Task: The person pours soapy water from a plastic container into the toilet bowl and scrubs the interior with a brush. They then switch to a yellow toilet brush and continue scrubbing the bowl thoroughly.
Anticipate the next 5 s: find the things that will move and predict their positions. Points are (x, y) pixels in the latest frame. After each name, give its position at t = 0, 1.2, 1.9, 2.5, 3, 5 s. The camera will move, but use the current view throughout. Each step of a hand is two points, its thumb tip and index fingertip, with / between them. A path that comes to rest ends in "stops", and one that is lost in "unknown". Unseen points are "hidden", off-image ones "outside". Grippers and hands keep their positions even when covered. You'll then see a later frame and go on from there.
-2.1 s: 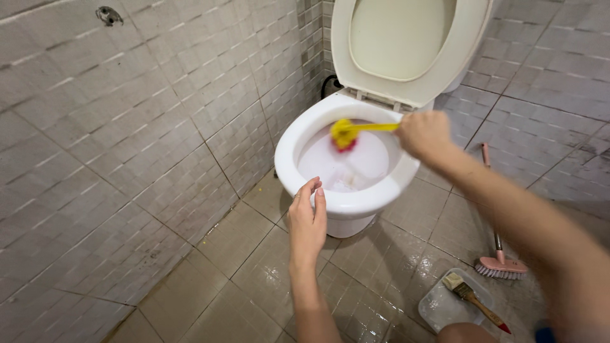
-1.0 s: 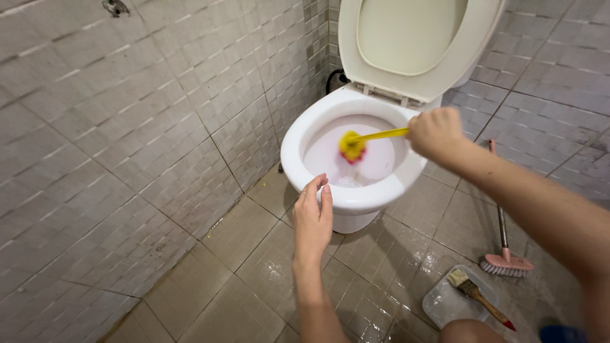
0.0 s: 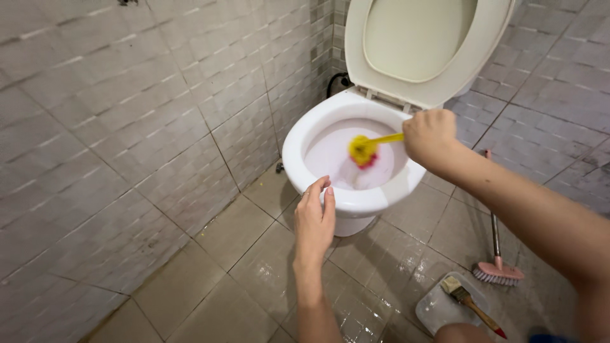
yellow toilet brush: (377, 141) (366, 126) (389, 167) (384, 167) (357, 133) hidden
left hand: (327, 188)/(324, 177) (327, 189)/(326, 181) (329, 189)/(329, 180) (325, 185)/(326, 178) (332, 167)/(333, 158) unknown
right hand: (415, 135)/(416, 138) (406, 132)/(412, 133) (435, 156)/(457, 149) (420, 164)/(424, 160) (405, 155)/(415, 170) unknown

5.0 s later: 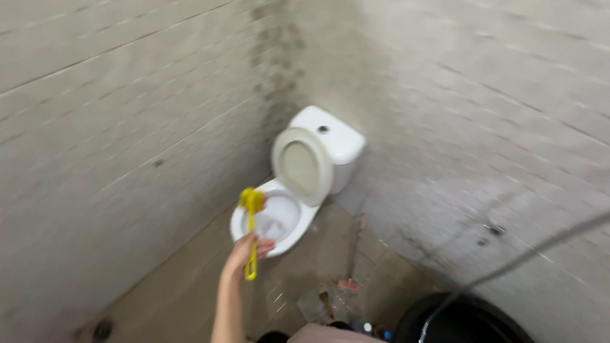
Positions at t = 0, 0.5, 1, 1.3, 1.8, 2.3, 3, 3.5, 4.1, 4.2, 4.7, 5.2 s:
yellow toilet brush: (251, 225) (272, 220) (272, 226) (266, 227) (267, 241) (285, 232) (281, 233) (280, 237) (282, 228) (279, 224) (264, 228) (260, 233)
left hand: (249, 234)/(261, 240) (273, 230)/(283, 238) (274, 233)/(282, 242) (273, 234)/(284, 241) (274, 252)/(276, 261) (255, 251)/(260, 258) (248, 264)/(257, 267) (250, 265)/(259, 268) (250, 267)/(259, 269) (250, 267)/(259, 269) (250, 269)/(258, 270) (248, 274)/(257, 275)

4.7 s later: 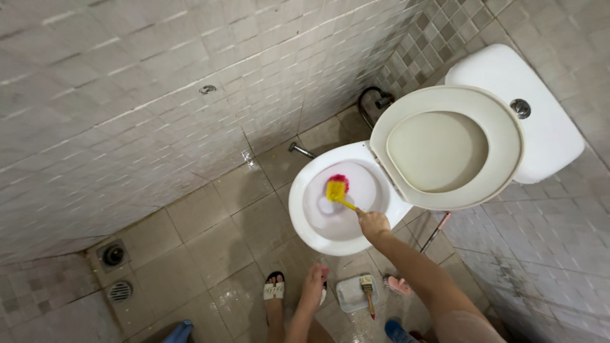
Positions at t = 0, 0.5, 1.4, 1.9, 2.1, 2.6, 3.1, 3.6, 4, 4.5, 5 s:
yellow toilet brush: (345, 202) (338, 208) (351, 197) (360, 216) (361, 193) (346, 237) (374, 214) (379, 208) (375, 220) (361, 228) (341, 228)
left hand: (317, 265)/(326, 265) (312, 268)/(321, 270) (307, 270)/(316, 270) (308, 273)/(317, 274) (310, 271)/(319, 271) (308, 252)/(316, 251) (309, 263)/(318, 266) stops
right hand: (367, 220)/(362, 209) (363, 226)/(360, 218) (373, 216)/(372, 211) (380, 230)/(381, 225) (368, 215)/(371, 216) (382, 250)/(386, 250) (392, 229)/(394, 226) (403, 228)/(406, 227) (398, 222)/(402, 222) (395, 229)/(397, 230) (377, 241)/(377, 241)

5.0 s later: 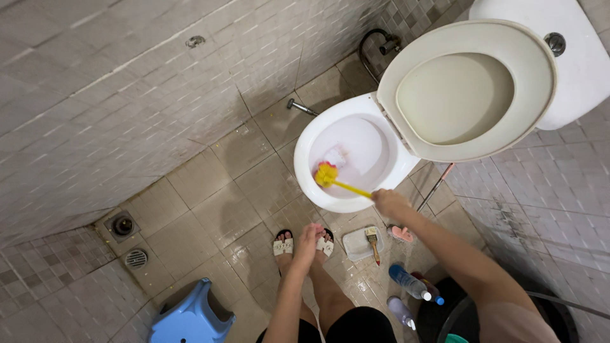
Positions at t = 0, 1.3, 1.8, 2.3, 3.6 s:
yellow toilet brush: (344, 186) (375, 166) (343, 164) (347, 161) (358, 177)
right hand: (382, 197)/(381, 197) (399, 182)/(399, 182) (372, 181)/(371, 175) (376, 181)/(375, 174) (383, 194)/(384, 194)

